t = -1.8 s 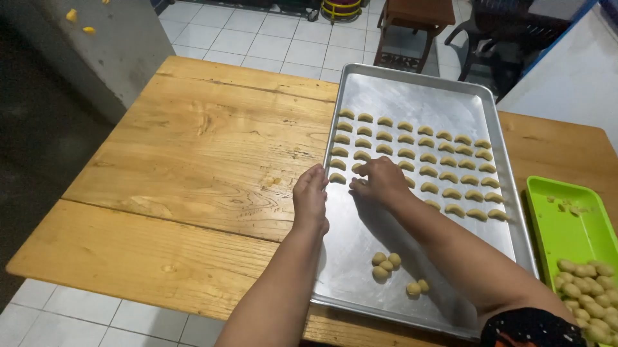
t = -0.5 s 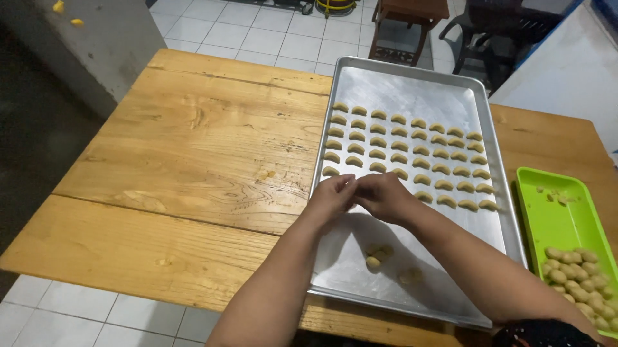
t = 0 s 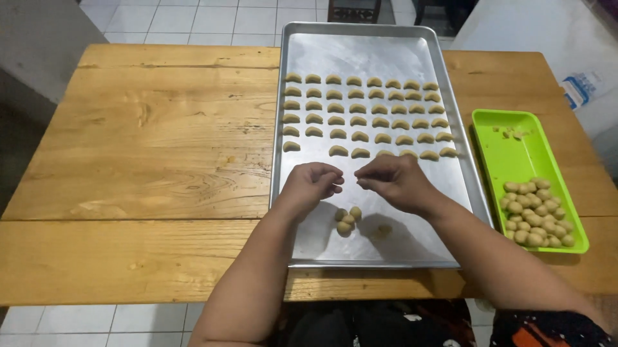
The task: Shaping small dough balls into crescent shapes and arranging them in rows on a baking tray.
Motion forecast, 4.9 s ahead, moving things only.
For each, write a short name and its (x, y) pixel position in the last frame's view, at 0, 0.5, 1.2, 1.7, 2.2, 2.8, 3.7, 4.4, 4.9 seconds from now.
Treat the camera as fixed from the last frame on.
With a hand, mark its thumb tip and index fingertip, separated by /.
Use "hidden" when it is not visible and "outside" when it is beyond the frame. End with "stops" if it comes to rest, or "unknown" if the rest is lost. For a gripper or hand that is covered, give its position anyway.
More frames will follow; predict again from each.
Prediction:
small yellow dough piece: hidden hidden hidden hidden hidden hidden (364, 228) (325, 151) (315, 145)
left hand: (336, 174)/(342, 173) (346, 180)/(356, 167) (321, 182)/(370, 168) (345, 202)/(399, 143) (322, 192)/(374, 172) (323, 196)/(386, 156) (355, 196)/(363, 161) (269, 134)/(269, 126) (283, 150)/(281, 136)
right hand: (362, 182)/(354, 173) (396, 193)/(402, 183) (341, 282)/(355, 199) (341, 212)/(383, 152) (340, 298)/(352, 200) (338, 274)/(359, 184) (364, 231)/(357, 224) (325, 150)/(327, 146) (324, 140)/(323, 131)

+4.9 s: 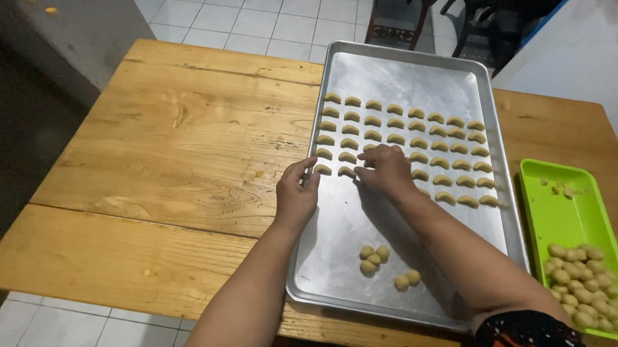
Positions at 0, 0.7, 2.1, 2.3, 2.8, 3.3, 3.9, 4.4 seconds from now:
left hand: (316, 174)/(316, 159) (314, 176)/(317, 162) (313, 176)/(315, 162) (314, 177)/(317, 162) (314, 178)/(316, 162) (325, 194)/(319, 172) (455, 224)/(448, 213) (438, 222)/(448, 229)
right hand: (359, 168)/(359, 159) (349, 170)/(348, 160) (326, 177)/(329, 167) (322, 172)/(323, 168) (350, 169)/(351, 156) (447, 242)/(443, 233) (426, 282)/(417, 269) (428, 281)/(432, 268)

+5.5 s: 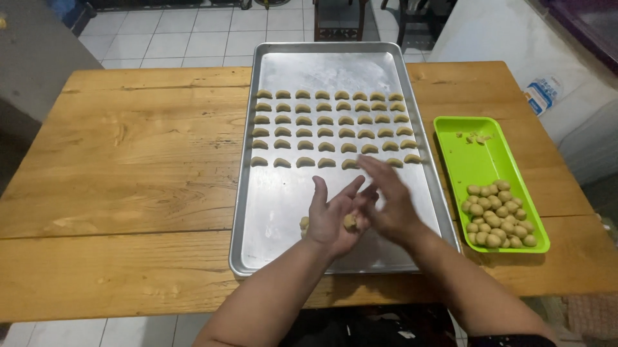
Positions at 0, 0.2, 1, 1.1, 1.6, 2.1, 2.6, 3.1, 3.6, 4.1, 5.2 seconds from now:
small yellow dough piece: (350, 222) hidden hidden hidden hidden hidden hidden hidden hidden hidden (370, 240)
left hand: (311, 179)/(362, 178) (305, 187)/(358, 184) (327, 198)/(372, 186) (325, 279)/(374, 184) (315, 197)/(371, 189) (329, 208)/(390, 181) (325, 203)/(375, 193) (352, 226)/(353, 202) (324, 197)/(389, 183) (322, 198)/(379, 190) (319, 195)/(378, 186)
right hand: (358, 199)/(357, 162) (328, 276)/(334, 202) (359, 232)/(385, 165) (343, 264)/(367, 184) (338, 306)/(353, 221) (364, 243)/(399, 175) (354, 254)/(387, 181) (333, 303)/(359, 216) (338, 296)/(354, 224) (365, 245)/(397, 178) (374, 230)/(395, 165)

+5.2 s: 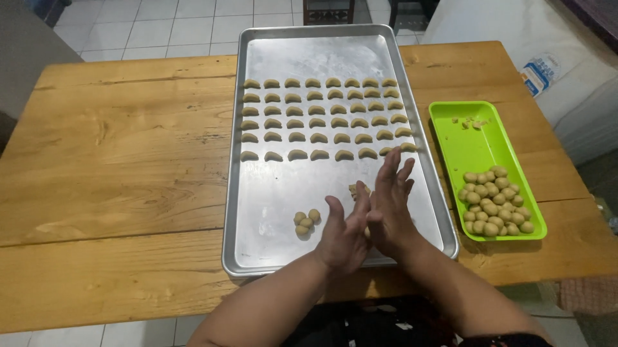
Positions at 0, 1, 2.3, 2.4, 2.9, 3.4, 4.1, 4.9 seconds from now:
small yellow dough piece: (368, 232) hidden hidden hidden (361, 230) (358, 230) (415, 173) (411, 171)
left hand: (314, 189)/(375, 177) (322, 200)/(386, 174) (323, 224)/(377, 187) (321, 219)/(387, 169) (315, 193)/(391, 171) (321, 193)/(367, 186) (348, 197)/(342, 177) (337, 187)/(334, 182)
right hand: (372, 223)/(392, 154) (337, 287)/(354, 192) (335, 297)/(355, 203) (347, 228)/(385, 172) (373, 229)/(391, 154) (364, 237)/(359, 221) (416, 175)/(419, 169) (419, 180)/(416, 169)

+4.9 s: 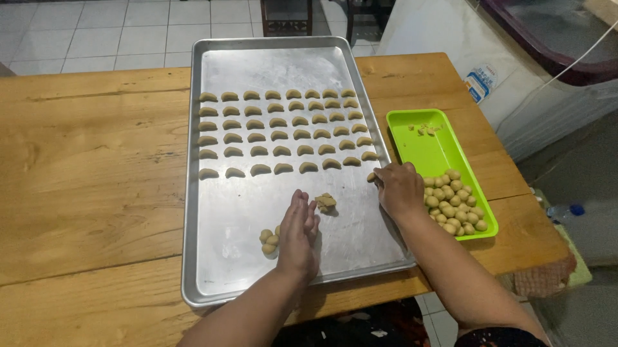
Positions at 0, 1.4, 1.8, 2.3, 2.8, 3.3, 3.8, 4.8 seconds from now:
left hand: (299, 201)/(297, 195) (308, 202)/(337, 205) (294, 194)/(302, 185) (270, 196)/(323, 188) (271, 207)/(321, 215) (275, 217)/(348, 183) (285, 226)/(361, 188) (276, 223)/(344, 196)
right hand: (381, 185)/(377, 175) (311, 246)/(304, 244) (331, 199)/(327, 188) (318, 202)/(317, 176) (297, 331)/(294, 244) (311, 258)/(337, 188) (315, 276)/(351, 198) (307, 300)/(330, 208)

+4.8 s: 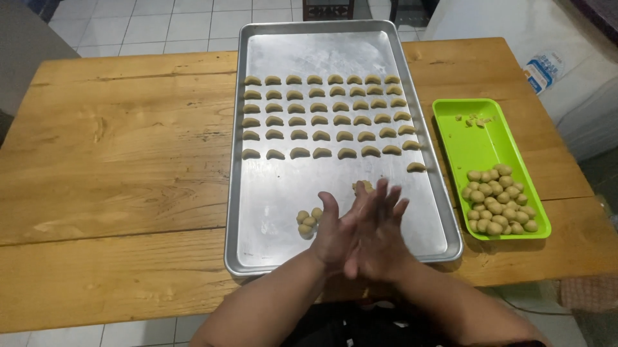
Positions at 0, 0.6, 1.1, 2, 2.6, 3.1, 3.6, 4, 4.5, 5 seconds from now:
small yellow dough piece: hidden hidden hidden hidden (348, 228) (364, 243) (365, 235) (384, 194) (408, 145) (392, 167)
left hand: (316, 202)/(385, 180) (324, 231)/(382, 179) (319, 198)/(365, 177) (327, 243)/(380, 177) (299, 192)/(355, 180) (363, 208)/(356, 171) (364, 184)/(371, 186) (370, 207)/(364, 183) (348, 186)/(343, 177) (343, 183)/(341, 179)
right hand: (341, 279)/(369, 192) (349, 261)/(382, 180) (345, 301)/(356, 212) (356, 225)/(395, 156) (351, 242)/(359, 208) (366, 248)/(355, 234) (363, 247)/(358, 227) (377, 240)/(374, 248) (409, 151)/(410, 137) (396, 169)/(394, 164)

